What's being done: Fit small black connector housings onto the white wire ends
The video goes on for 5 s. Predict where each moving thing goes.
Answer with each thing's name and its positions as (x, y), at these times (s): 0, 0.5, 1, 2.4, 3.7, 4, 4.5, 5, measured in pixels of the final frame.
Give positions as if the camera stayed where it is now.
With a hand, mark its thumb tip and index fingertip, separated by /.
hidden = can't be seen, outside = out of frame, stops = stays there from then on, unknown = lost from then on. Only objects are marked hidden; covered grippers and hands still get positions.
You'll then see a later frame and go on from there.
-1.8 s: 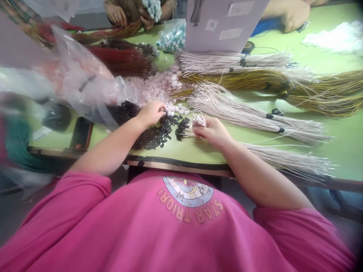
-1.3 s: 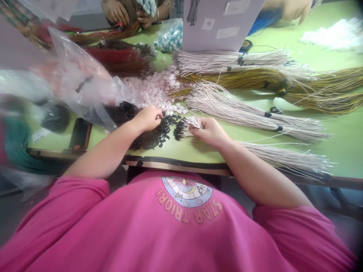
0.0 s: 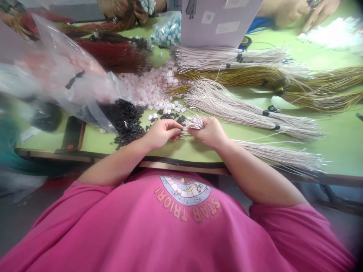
small black connector housing: hidden hidden hidden hidden hidden hidden (161, 117) (178, 126)
left hand: (183, 132)/(182, 130) (185, 133)/(184, 132) (160, 115)/(161, 116) (181, 127)/(182, 127) (163, 116)/(163, 114) (162, 121)/(162, 118) (158, 120)/(161, 118) (178, 126)/(180, 129)

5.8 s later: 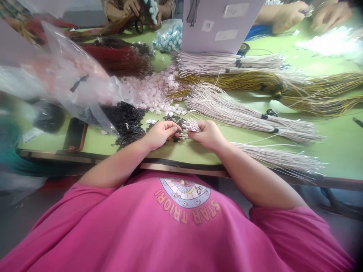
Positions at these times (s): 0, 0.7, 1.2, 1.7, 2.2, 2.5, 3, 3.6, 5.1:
small black connector housing: hidden hidden hidden (178, 129) (181, 132) (184, 134) hidden hidden hidden
small black connector housing: hidden hidden hidden hidden hidden hidden hidden (167, 115) (186, 133)
left hand: (179, 128)/(181, 131) (171, 130)/(172, 132) (164, 119)/(164, 118) (177, 131)/(179, 129) (180, 133)/(180, 132) (185, 136)/(184, 134) (163, 119)/(164, 118) (162, 119)/(169, 115) (186, 134)/(186, 135)

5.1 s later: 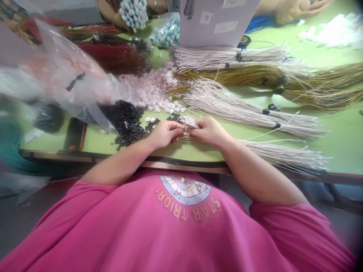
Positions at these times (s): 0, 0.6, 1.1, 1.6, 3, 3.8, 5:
small black connector housing: hidden hidden hidden (170, 125) (180, 131) hidden hidden
left hand: (185, 132)/(185, 132) (164, 122)/(166, 121) (155, 120)/(157, 119) (169, 126)/(169, 125) (183, 135)/(179, 131) (170, 137)/(172, 135) (176, 133)/(176, 123)

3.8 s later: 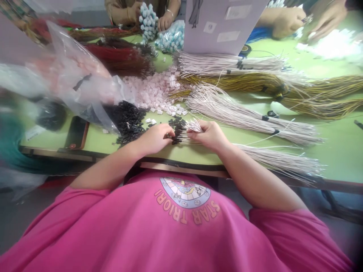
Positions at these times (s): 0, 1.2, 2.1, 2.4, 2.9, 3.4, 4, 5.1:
left hand: (172, 139)/(174, 137) (178, 135)/(178, 125) (182, 135)/(178, 125) (181, 135)/(176, 125) (182, 135)/(177, 126) (184, 137)/(181, 128) (169, 122)/(171, 123) (184, 133)/(184, 130)

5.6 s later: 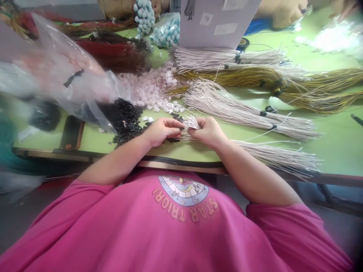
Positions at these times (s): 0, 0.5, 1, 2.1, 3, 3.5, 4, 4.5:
small black connector housing: hidden hidden hidden (172, 126) (181, 130) hidden hidden hidden
left hand: (182, 132)/(183, 127) (185, 135)/(185, 130) (186, 137)/(185, 134) (170, 126)/(173, 126) (183, 130)/(178, 134) (155, 122)/(157, 121) (154, 121)/(157, 121) (161, 121)/(162, 123)

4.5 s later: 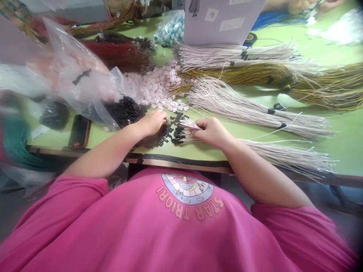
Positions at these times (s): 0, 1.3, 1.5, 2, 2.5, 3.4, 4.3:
small black connector housing: (167, 119) (187, 132) (188, 134) hidden hidden hidden hidden
left hand: (165, 120)/(166, 121) (189, 134)/(189, 130) (188, 136)/(189, 133) (162, 130)/(169, 127) (151, 121)/(153, 120) (181, 134)/(182, 130) (181, 134)/(181, 131)
right hand: (194, 132)/(198, 135) (194, 132)/(196, 136) (191, 134)/(192, 137) (186, 135)/(188, 138) (187, 135)/(189, 137) (189, 135)/(186, 137) (189, 133)/(191, 137)

